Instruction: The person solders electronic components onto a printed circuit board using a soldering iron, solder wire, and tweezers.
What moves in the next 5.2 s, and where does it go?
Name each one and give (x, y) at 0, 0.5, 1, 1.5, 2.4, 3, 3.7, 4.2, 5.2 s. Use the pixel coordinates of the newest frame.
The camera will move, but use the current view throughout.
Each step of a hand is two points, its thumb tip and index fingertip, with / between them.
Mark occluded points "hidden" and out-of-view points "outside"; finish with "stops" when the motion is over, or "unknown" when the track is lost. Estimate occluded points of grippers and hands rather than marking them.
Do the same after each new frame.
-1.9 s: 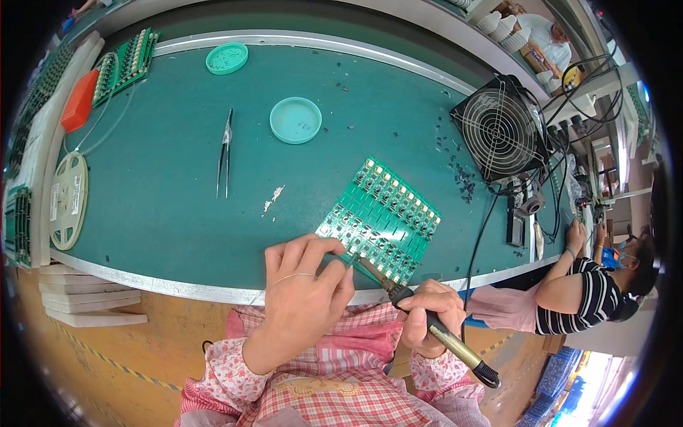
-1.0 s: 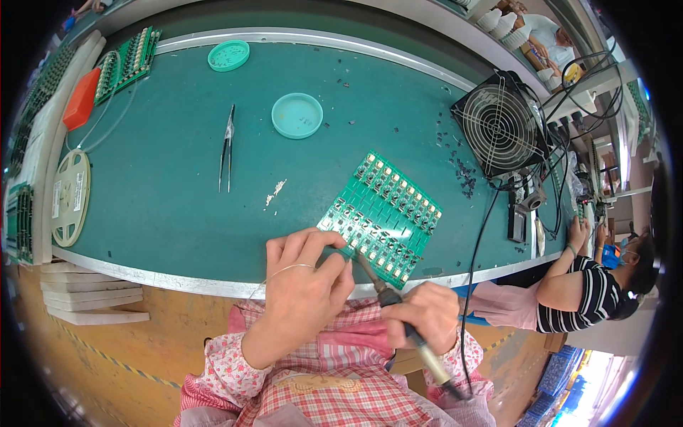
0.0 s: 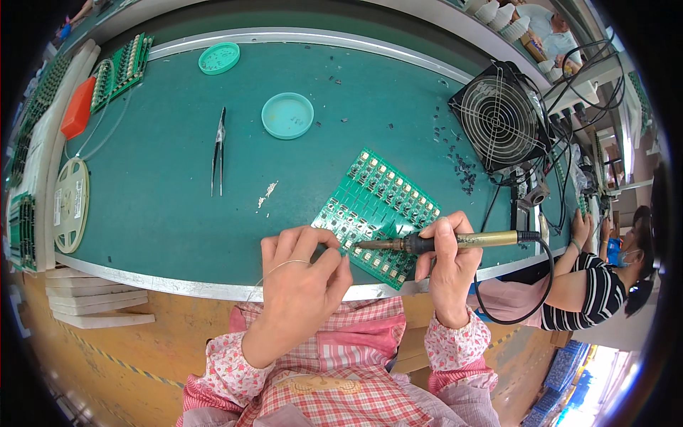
soldering iron: (443, 242) (521, 265) (551, 242) (449, 310) (410, 329) (400, 333) (419, 325) (398, 335) (452, 254)
solder wire: (290, 262) (281, 265) (274, 268) (298, 276) (303, 271) (300, 271) (304, 269) (302, 269) (304, 262)
left hand: (340, 264)/(331, 270) (332, 265)/(324, 273) (323, 266)/(316, 275) (344, 274)/(335, 280) (349, 271)/(340, 276) (347, 272)/(338, 276) (349, 270)/(341, 270) (348, 272)/(340, 274) (352, 266)/(343, 269)
right hand: (443, 219)/(430, 235) (535, 253)/(515, 255) (549, 220)/(550, 213) (430, 301)/(436, 295) (389, 313)/(395, 309) (380, 320)/(383, 316) (393, 309)/(402, 307) (381, 320)/(380, 317) (441, 238)/(440, 245)

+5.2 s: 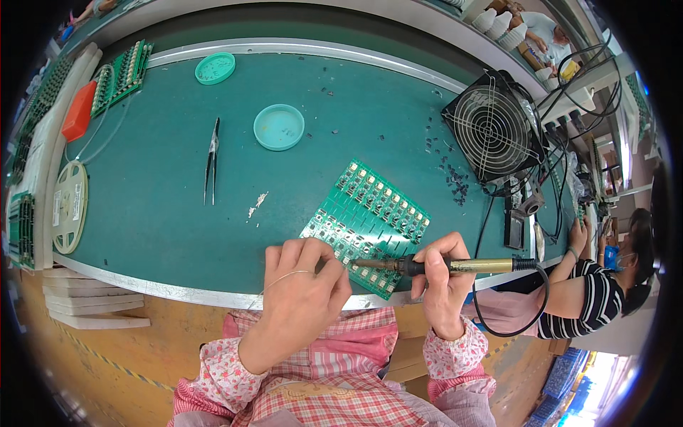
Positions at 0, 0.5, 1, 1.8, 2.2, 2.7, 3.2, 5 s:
soldering iron: (440, 266) (458, 290) (433, 327) (397, 348) (452, 303) (434, 321) (397, 349) (537, 253)
solder wire: (292, 272) (292, 284) (302, 284) (302, 284) (300, 284) (305, 281) (303, 283) (296, 271)
right hand: (429, 250)/(428, 256) (454, 277)/(448, 279) (408, 317)/(419, 310) (375, 335)/(382, 328) (430, 294)/(438, 293) (405, 311)/(413, 307) (378, 339)/(385, 334) (530, 249)/(535, 245)

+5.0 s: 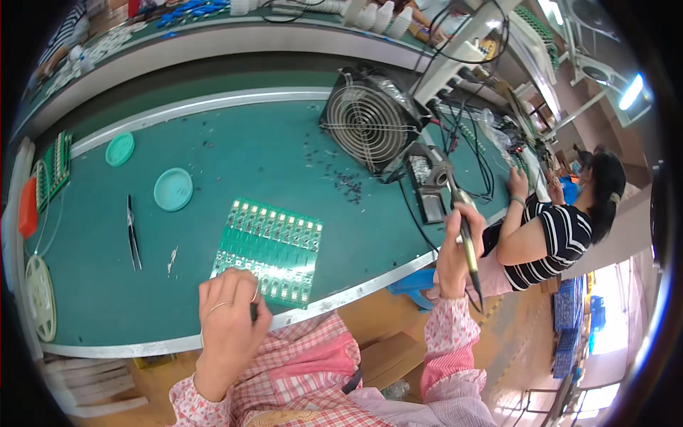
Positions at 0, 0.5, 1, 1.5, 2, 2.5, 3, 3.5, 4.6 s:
soldering iron: (462, 219) (362, 314) (367, 282) (340, 270) (336, 272) (340, 278) (364, 310) (347, 335) (342, 350)
solder wire: (222, 304) (254, 352) (201, 338) (210, 325) (212, 323) (212, 325) (219, 329) stops
left hand: (259, 304)/(257, 295) (288, 347)/(284, 343) (255, 332)/(244, 341) (252, 317)/(243, 328) (253, 314)/(246, 326) (252, 315)/(244, 327) (261, 321)/(253, 332) (263, 318)/(255, 328) (261, 319)/(254, 326)
right hand: (453, 217)/(456, 212) (356, 317)/(343, 311) (351, 285)/(349, 283) (333, 262)/(328, 270) (328, 263)/(324, 271) (330, 271)/(326, 275) (349, 305)/(347, 301) (316, 330)/(320, 324) (316, 347)/(313, 340)

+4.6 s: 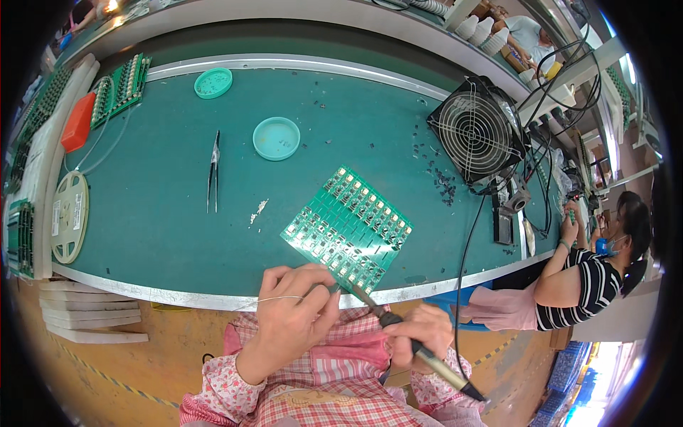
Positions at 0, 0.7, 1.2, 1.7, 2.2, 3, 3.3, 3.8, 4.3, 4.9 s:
soldering iron: (412, 342) (436, 280) (434, 295) (528, 277) (501, 277) (440, 327) (427, 334) (420, 334) (391, 353) (402, 344)
solder wire: (285, 297) (287, 296) (287, 293) (286, 301) (309, 311) (294, 318) (295, 316) (297, 315) stops
left hand: (331, 296)/(324, 302) (332, 294)/(324, 303) (332, 292)/(324, 301) (342, 309)/(324, 309) (355, 312)/(351, 308) (338, 308)/(330, 317) (339, 307)/(329, 317) (341, 306)/(329, 319) (342, 304)/(331, 315) (340, 303)/(332, 312)
right hand: (385, 334)/(388, 327) (434, 266)/(422, 273) (415, 283)/(410, 287) (527, 260)/(522, 255) (491, 269)/(493, 260) (416, 320)/(424, 311) (404, 325)/(411, 319) (395, 323)/(403, 318) (371, 340)/(377, 330) (383, 331)/(386, 327)

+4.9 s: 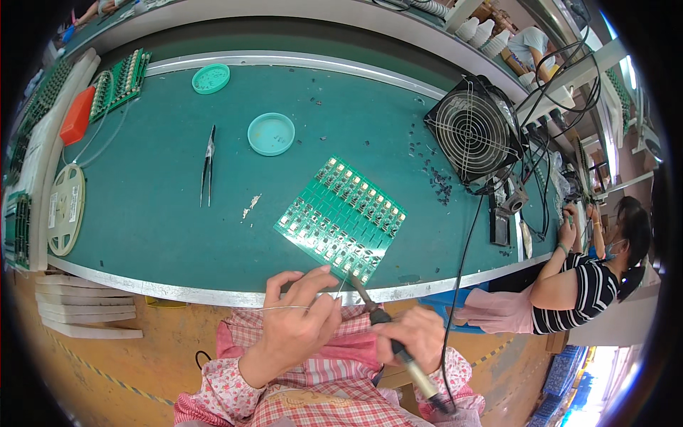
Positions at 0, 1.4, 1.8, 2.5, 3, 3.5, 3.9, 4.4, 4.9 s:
soldering iron: (395, 344) (454, 282) (537, 248) (445, 327) (423, 336) (393, 351) (392, 352) (453, 300) (446, 277)
solder wire: (290, 307) (287, 293) (279, 295) (296, 297) (295, 297) (297, 296) (297, 297) (295, 293) (298, 291)
right hand: (376, 331)/(379, 326) (451, 271)/(444, 276) (537, 238)/(537, 233) (428, 317)/(433, 312) (394, 327)/(404, 319) (371, 343)/(377, 332) (367, 344)/(374, 332) (446, 289)/(441, 293) (436, 263)/(431, 272)

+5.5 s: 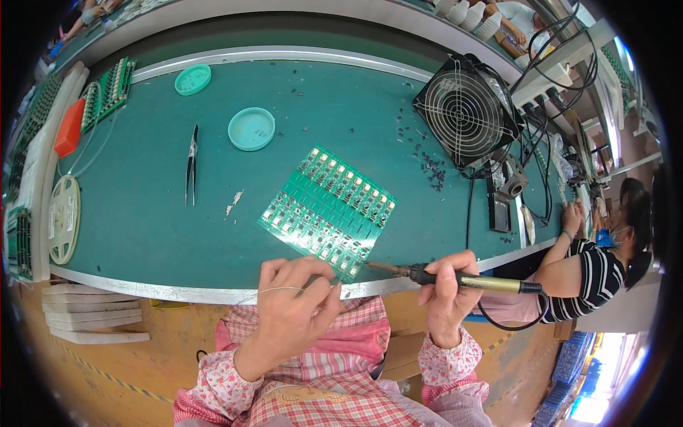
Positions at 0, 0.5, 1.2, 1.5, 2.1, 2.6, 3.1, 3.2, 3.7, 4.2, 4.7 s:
soldering iron: (450, 279) (437, 321) (396, 346) (406, 338) (435, 310) (435, 308) (517, 272) (534, 247) (447, 262) (406, 219) (409, 202)
solder wire: (285, 287) (295, 295) (294, 293) (293, 293) (298, 288) (297, 288) (288, 291) (287, 291) (291, 289) (296, 302) (300, 304)
right hand: (439, 266)/(435, 270) (420, 315)/(422, 307) (374, 339)/(382, 328) (380, 335)/(389, 325) (420, 304)/(419, 298) (423, 302)/(422, 295) (515, 256)/(512, 251) (529, 232)/(530, 226) (437, 256)/(440, 243) (382, 232)/(394, 200) (376, 223)/(401, 178)

